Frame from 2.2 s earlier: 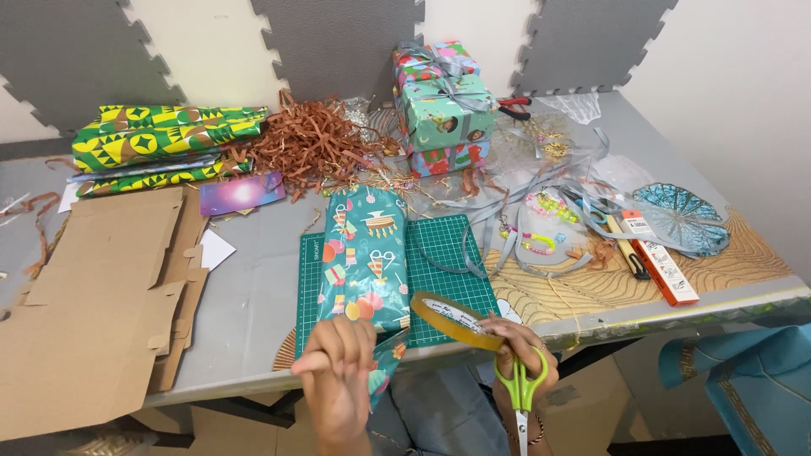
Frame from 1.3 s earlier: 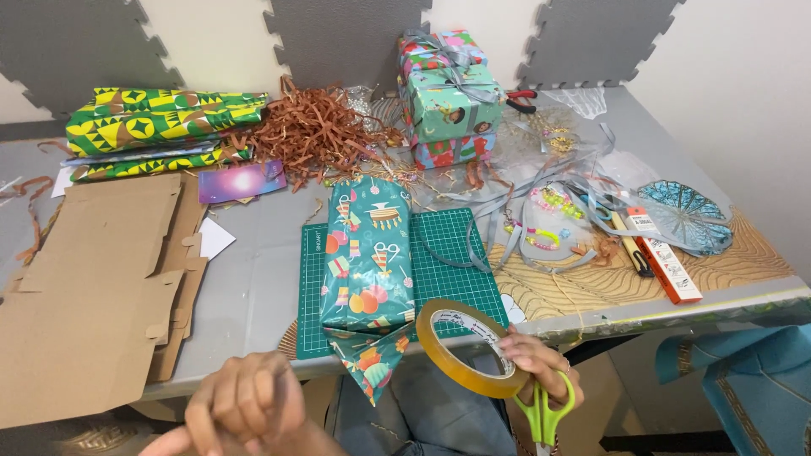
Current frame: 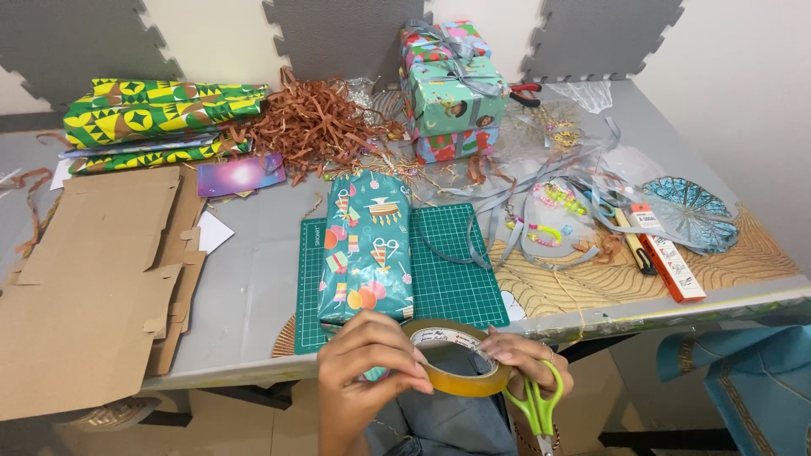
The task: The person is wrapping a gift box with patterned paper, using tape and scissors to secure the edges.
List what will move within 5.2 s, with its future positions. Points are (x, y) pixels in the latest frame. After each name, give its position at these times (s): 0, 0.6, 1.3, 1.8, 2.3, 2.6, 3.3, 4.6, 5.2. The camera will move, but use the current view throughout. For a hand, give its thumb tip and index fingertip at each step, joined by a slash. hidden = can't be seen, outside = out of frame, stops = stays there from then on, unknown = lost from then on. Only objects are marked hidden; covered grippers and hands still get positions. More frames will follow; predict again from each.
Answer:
roll of yellowish clear tape: (454, 356) (458, 358) (473, 345) (473, 353) (463, 345) stops
left hand: (436, 382)/(428, 370) (417, 354)/(415, 371) (456, 377)/(448, 300) (432, 364)/(440, 325) (443, 377)/(436, 314) (440, 380)/(434, 311) (457, 380)/(432, 308) (444, 374)/(441, 318) (443, 371)/(436, 311)
right hand: (519, 374)/(502, 355) (512, 371)/(501, 358) (514, 384)/(517, 370) (517, 379)/(520, 371) (504, 378)/(507, 368) (505, 377)/(509, 365) (505, 379)/(511, 365) stops

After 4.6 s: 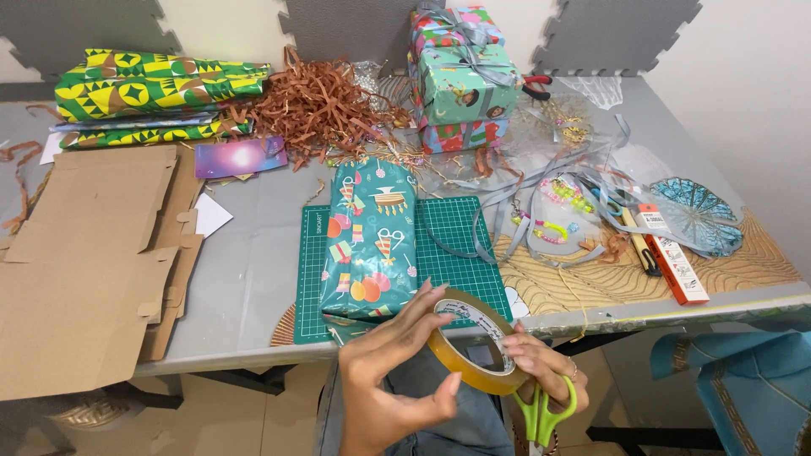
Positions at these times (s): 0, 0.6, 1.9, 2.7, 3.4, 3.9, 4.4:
roll of yellowish clear tape: (475, 342) (474, 342) (493, 325) (477, 323) (472, 331) (487, 335) (490, 335)
left hand: (455, 372)/(454, 315) (455, 369)/(450, 307) (462, 348)/(448, 337) (434, 332)/(431, 337) (417, 326)/(418, 336) (428, 338)/(414, 313) (464, 353)/(448, 314)

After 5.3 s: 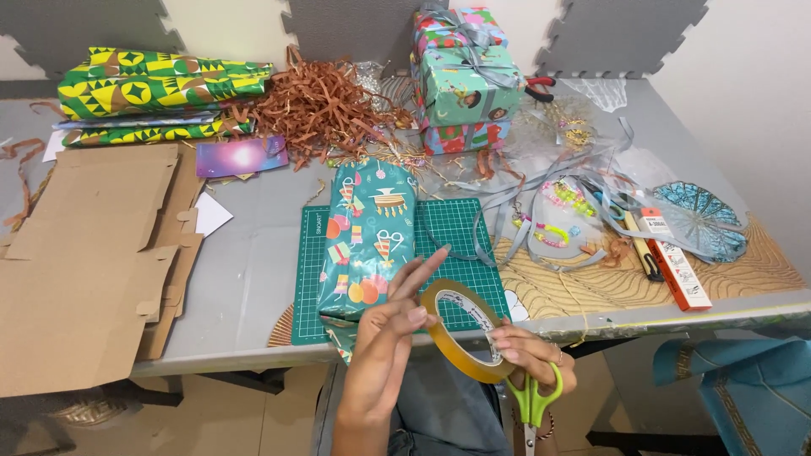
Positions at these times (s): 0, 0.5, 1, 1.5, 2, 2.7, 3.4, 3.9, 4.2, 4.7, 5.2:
roll of yellowish clear tape: (469, 331) (467, 335) (465, 339) (463, 338) (460, 343) (452, 344) (476, 308) (438, 265) (446, 278) (453, 279) (453, 256)
green-handled scissors: (532, 405) (535, 401) (534, 400) (531, 395) (530, 397) (526, 396) (554, 396) (555, 370) (558, 327) (521, 272) (504, 238)
left hand: (427, 308)/(439, 328) (427, 309)/(440, 329) (424, 300)/(427, 320) (423, 299)/(431, 309) (421, 297)/(426, 306) (402, 294)/(414, 303) (472, 254)/(475, 255) (476, 228)/(475, 226) (476, 229)/(471, 227) (507, 243)/(495, 242) (498, 188)/(494, 185)
right hand: (514, 367)/(508, 352) (507, 366)/(502, 358) (504, 368)/(502, 357) (501, 360)/(497, 351) (508, 367)/(496, 354) (512, 389)/(489, 356) (498, 388)/(527, 342) (517, 364)/(500, 338) (533, 354)/(572, 333) (503, 310)/(576, 289) (515, 260)/(539, 280)

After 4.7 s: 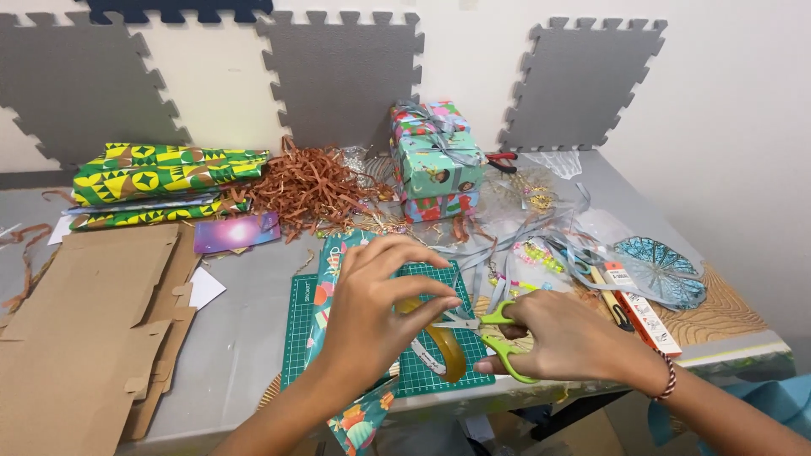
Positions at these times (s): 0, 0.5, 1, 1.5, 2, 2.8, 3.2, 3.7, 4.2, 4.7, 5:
roll of yellowish clear tape: (431, 341) (431, 319) (449, 313) stops
green-handled scissors: (488, 329) (475, 299) (496, 287) (506, 286) stops
small piece of clear tape: hidden hidden (421, 278) (425, 449) (387, 380) hidden hidden hidden hidden (370, 360) (366, 357)
left hand: (461, 302)/(451, 302) (456, 255)/(454, 253) (412, 276)/(423, 287) outside/(390, 434) (397, 393)/(359, 387) (344, 405)/(360, 391) (354, 372)/(359, 361) (371, 374)/(372, 357) (371, 359)/(369, 357) (370, 358)/(365, 352) (364, 356)/(357, 353)
right hand: (474, 366)/(536, 342) (485, 319)/(510, 337) (502, 269)/(503, 278) (431, 357)/(430, 370) (399, 373)/(404, 380) (400, 425)/(410, 423) (397, 419)/(404, 422) (391, 405)/(396, 404) (395, 401)/(394, 403) (378, 369)/(380, 369) (363, 365)/(366, 366)

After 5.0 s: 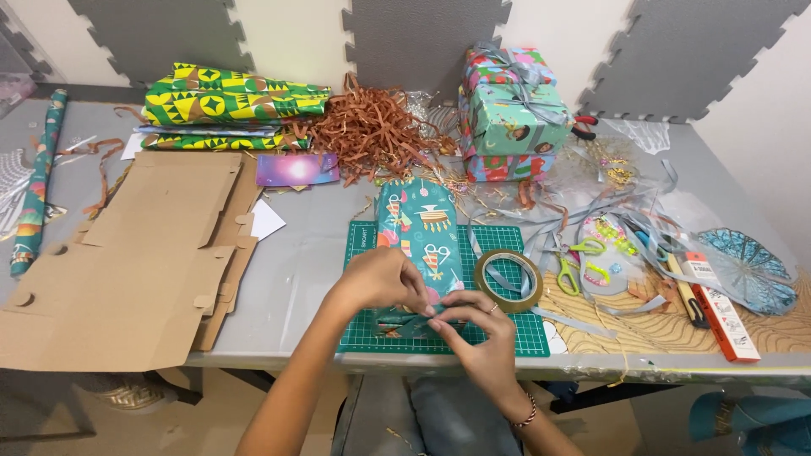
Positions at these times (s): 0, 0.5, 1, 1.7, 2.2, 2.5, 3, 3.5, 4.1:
left hand: (431, 311)/(423, 308) (418, 304)/(414, 301) (422, 308)/(410, 302) (422, 316)/(414, 286) (422, 316)/(401, 304) (409, 312)/(406, 307) (424, 313)/(403, 298) (422, 317)/(405, 303) (380, 296)/(366, 266)
right hand: (432, 321)/(434, 322) (427, 316)/(429, 319) (422, 316)/(428, 321) (435, 316)/(435, 313) (431, 314)/(465, 276) (447, 308)/(463, 279) (436, 312)/(463, 281) (431, 318)/(455, 289) (466, 297)/(483, 280)

